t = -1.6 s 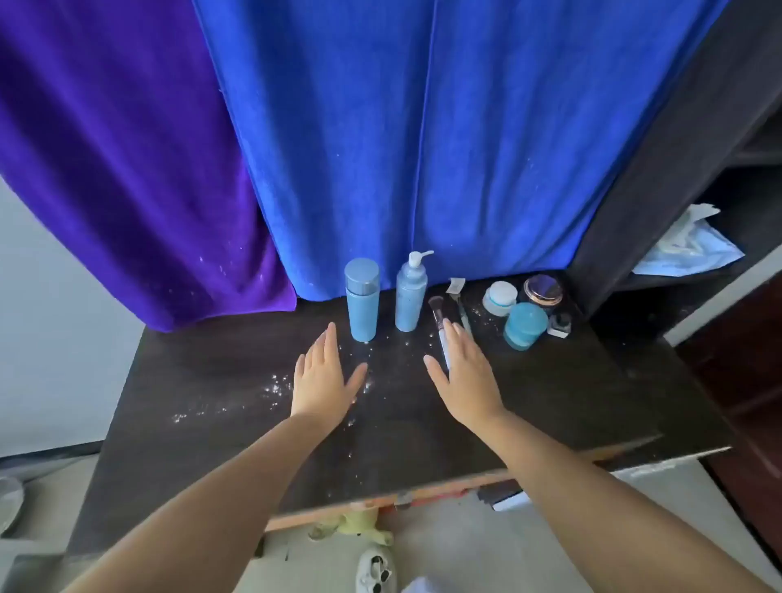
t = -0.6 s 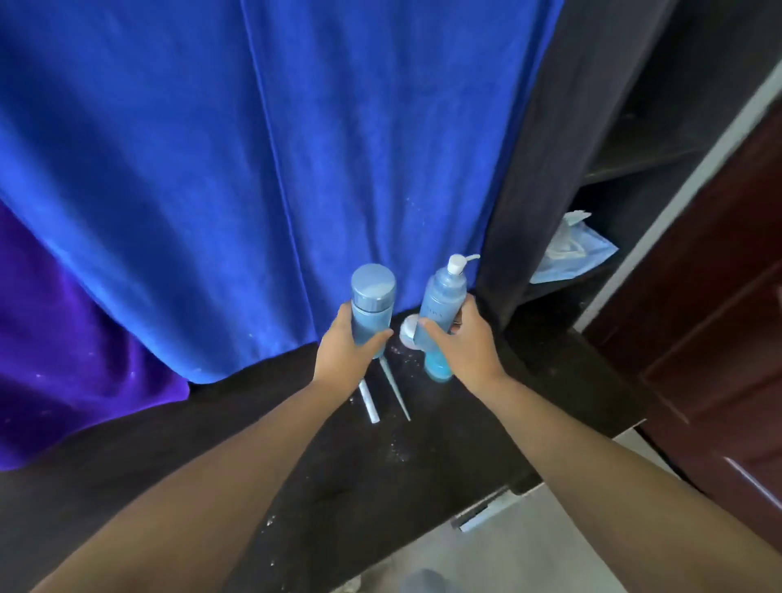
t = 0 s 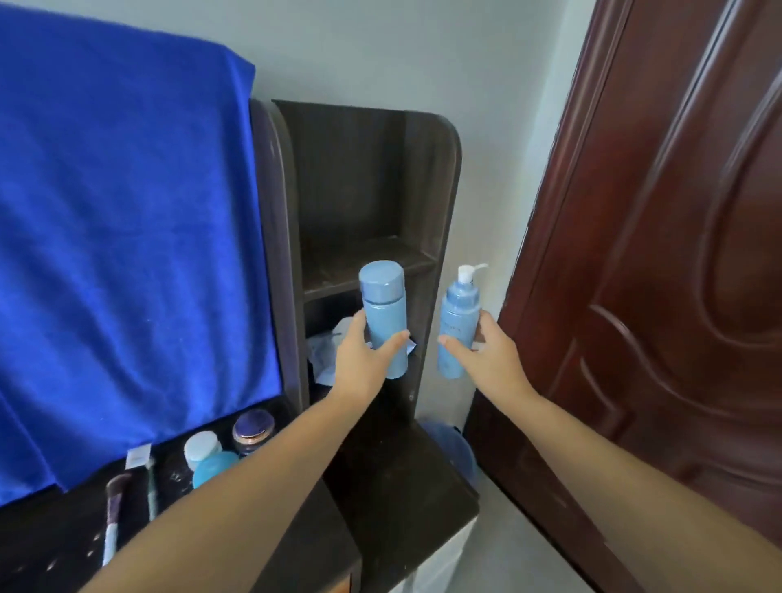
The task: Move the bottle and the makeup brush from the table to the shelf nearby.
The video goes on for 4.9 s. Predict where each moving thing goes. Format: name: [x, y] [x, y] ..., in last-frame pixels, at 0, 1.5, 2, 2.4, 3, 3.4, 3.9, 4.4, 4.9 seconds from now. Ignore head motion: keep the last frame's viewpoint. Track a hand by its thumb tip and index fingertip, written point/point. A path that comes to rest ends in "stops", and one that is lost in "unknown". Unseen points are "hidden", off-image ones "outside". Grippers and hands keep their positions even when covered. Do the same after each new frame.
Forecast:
light blue capped bottle: [386, 318] [367, 202] stops
light blue pump bottle: [458, 325] [394, 203] stops
teal jar: [215, 468] [215, 468] [215, 468] [215, 468] [224, 473] [326, 383] [352, 230] [346, 234] [347, 235]
small square bottle with black cap: [269, 461] [269, 461] [269, 461] [269, 461] [273, 463] [356, 357] [395, 243] [388, 242] [387, 241]
left hand: [407, 331]/[384, 307] [374, 225]/[353, 214] [381, 267]/[368, 239] [267, 461]/[244, 448] [244, 477]/[201, 460] [345, 399]/[316, 357] [374, 236]/[336, 217] [359, 239]/[322, 212] [221, 413]/[212, 400]
right hand: [439, 335]/[454, 310] [390, 228]/[400, 217] [395, 271]/[394, 251] [311, 439]/[304, 423] [266, 474]/[273, 454] [347, 370]/[350, 346] [387, 248]/[395, 242] [395, 249]/[395, 230] [270, 407]/[262, 406]

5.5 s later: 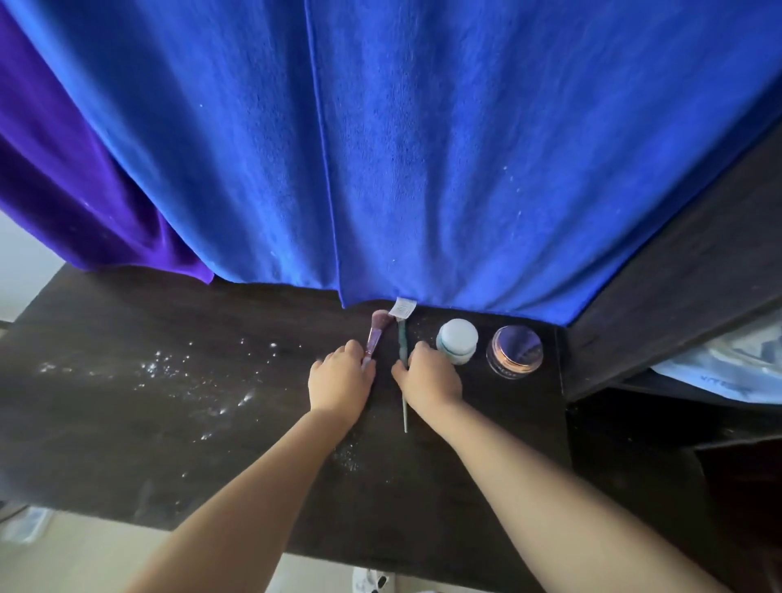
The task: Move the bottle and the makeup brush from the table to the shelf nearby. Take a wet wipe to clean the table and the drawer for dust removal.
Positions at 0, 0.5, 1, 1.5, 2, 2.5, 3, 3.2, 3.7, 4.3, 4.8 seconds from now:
white-handled makeup brush: [371, 345] [733, 259] outside outside outside stops
green-handled makeup brush: [403, 361] outside outside outside stops
small white jar with blue band: [456, 341] [456, 341] [456, 341] [456, 341] [456, 341] [463, 338] outside outside outside outside outside
purple jar with rose-gold lid: [514, 351] [514, 351] [514, 351] [514, 351] [514, 351] [514, 355] outside outside outside outside outside
white wet wipe: hidden hidden hidden hidden hidden hidden hidden hidden hidden outside [763, 341]
left hand: [366, 351]/[358, 355] [693, 284]/[734, 304] outside outside [491, 367]/[469, 333] [480, 347]/[458, 315] outside unknown
right hand: [401, 355]/[415, 357] outside outside outside [535, 396]/[550, 350] [496, 374]/[534, 335] outside outside outside outside [739, 333]/[730, 336]

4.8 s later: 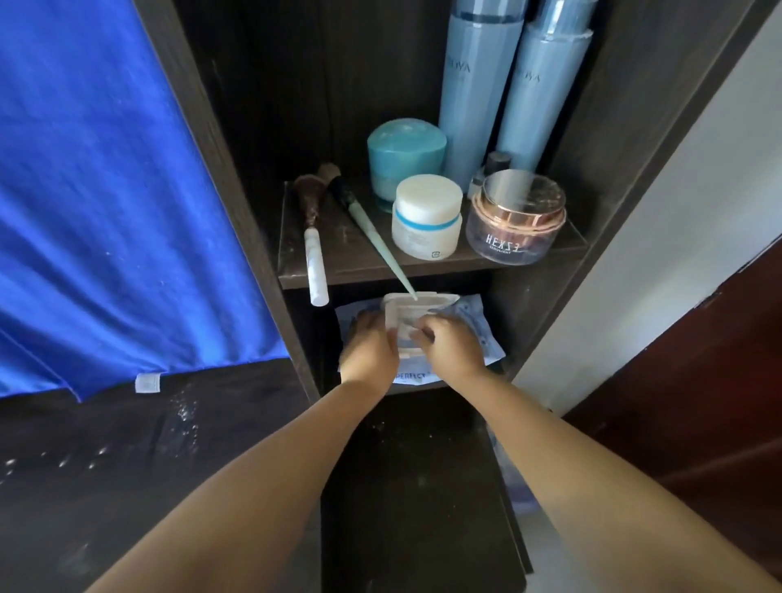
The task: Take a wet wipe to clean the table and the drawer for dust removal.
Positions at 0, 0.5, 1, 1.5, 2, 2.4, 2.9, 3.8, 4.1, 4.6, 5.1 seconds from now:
white wet wipe: [413, 330] [435, 348] [291, 478] [191, 580] outside [123, 557] [226, 456] [159, 450] [230, 421] [261, 434] [134, 485]
left hand: [386, 323]/[382, 312] [400, 326]/[395, 310] [274, 431]/[270, 450] [150, 515]/[159, 498] [1, 588]/[14, 554] outside/[15, 550] [20, 574]/[29, 539] [25, 570]/[32, 542] [26, 569]/[31, 544] [26, 571]/[31, 545] outside
right hand: [413, 327]/[417, 329] [455, 312]/[442, 309] [301, 456]/[297, 437] [241, 592]/[261, 532] outside [106, 545]/[144, 492] [232, 438]/[259, 406] [140, 443]/[153, 405] [233, 403]/[262, 375] [267, 416]/[289, 385] [140, 465]/[169, 423]

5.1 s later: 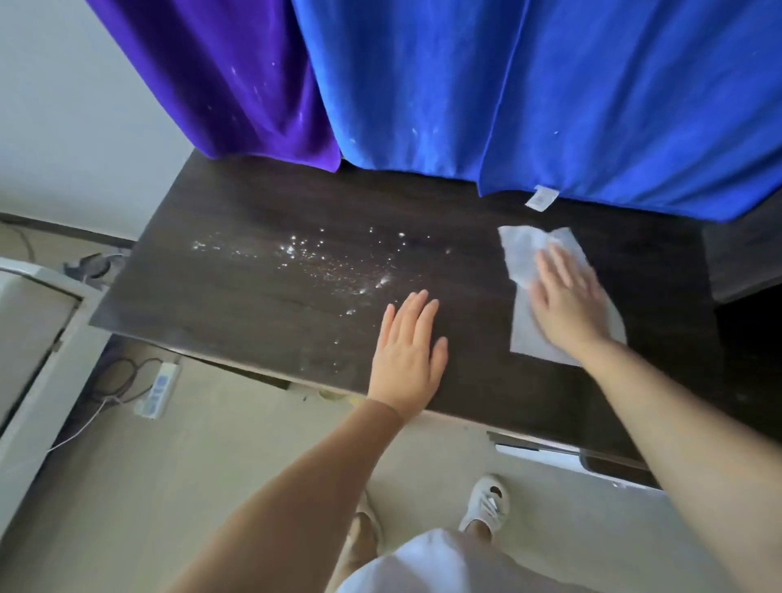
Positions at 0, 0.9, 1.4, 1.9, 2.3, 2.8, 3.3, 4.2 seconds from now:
white wet wipe: [556, 293] [417, 354] [505, 345] [435, 317] [338, 284] [444, 250] [535, 279] [351, 245]
left hand: [439, 334]/[429, 306] [307, 312]/[307, 286] [261, 294]/[261, 274] [268, 299]/[269, 285] stops
right hand: [537, 277]/[544, 248] [392, 344]/[421, 322] [495, 322]/[528, 303] [411, 308]/[431, 286] [317, 269]/[336, 237] [434, 235]/[467, 219] [526, 256]/[560, 244] [330, 236]/[346, 204]

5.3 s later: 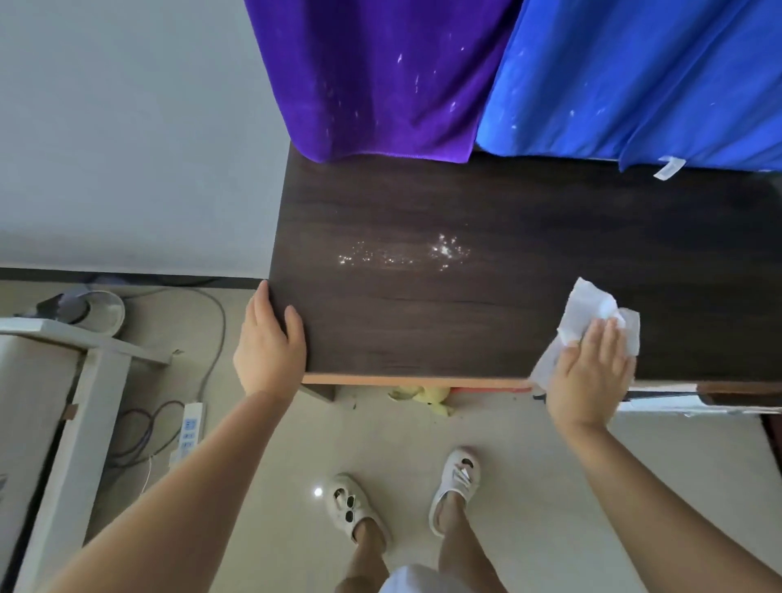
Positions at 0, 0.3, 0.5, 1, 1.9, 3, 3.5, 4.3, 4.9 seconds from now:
white wet wipe: [589, 336] [321, 318] [386, 327] [337, 327] [550, 262] [458, 200] [342, 189] [482, 255] [411, 214]
left hand: [287, 308]/[263, 282] [257, 293]/[288, 296] [238, 289]/[286, 285] [256, 283]/[273, 288] [288, 282]/[268, 281] [287, 281]/[267, 278] [287, 282]/[267, 278] [285, 284]/[270, 280] [282, 278]/[267, 274]
right hand: [574, 342]/[594, 329] [292, 330]/[302, 285] [370, 342]/[361, 307] [295, 353]/[293, 311] [540, 242]/[565, 223] [434, 190]/[434, 170] [317, 176]/[304, 148] [463, 246]/[475, 217] [397, 204]/[405, 178]

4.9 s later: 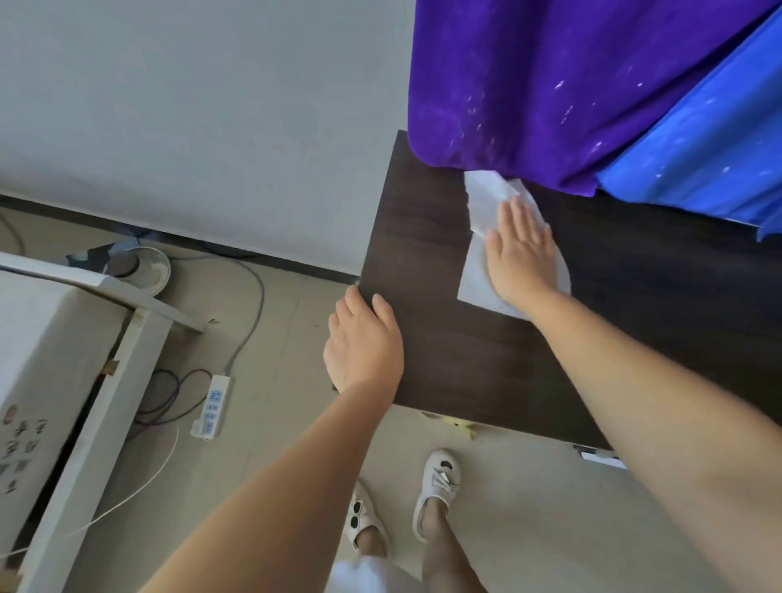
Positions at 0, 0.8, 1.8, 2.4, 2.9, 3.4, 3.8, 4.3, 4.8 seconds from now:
white wet wipe: [508, 245] [383, 339] [727, 423] outside outside outside outside outside outside
left hand: [373, 295]/[353, 285] [290, 297]/[341, 297] [542, 399]/[523, 372] outside outside outside outside outside outside
right hand: [497, 232]/[508, 204] [357, 326]/[362, 284] [727, 420]/[712, 378] outside outside outside outside outside outside

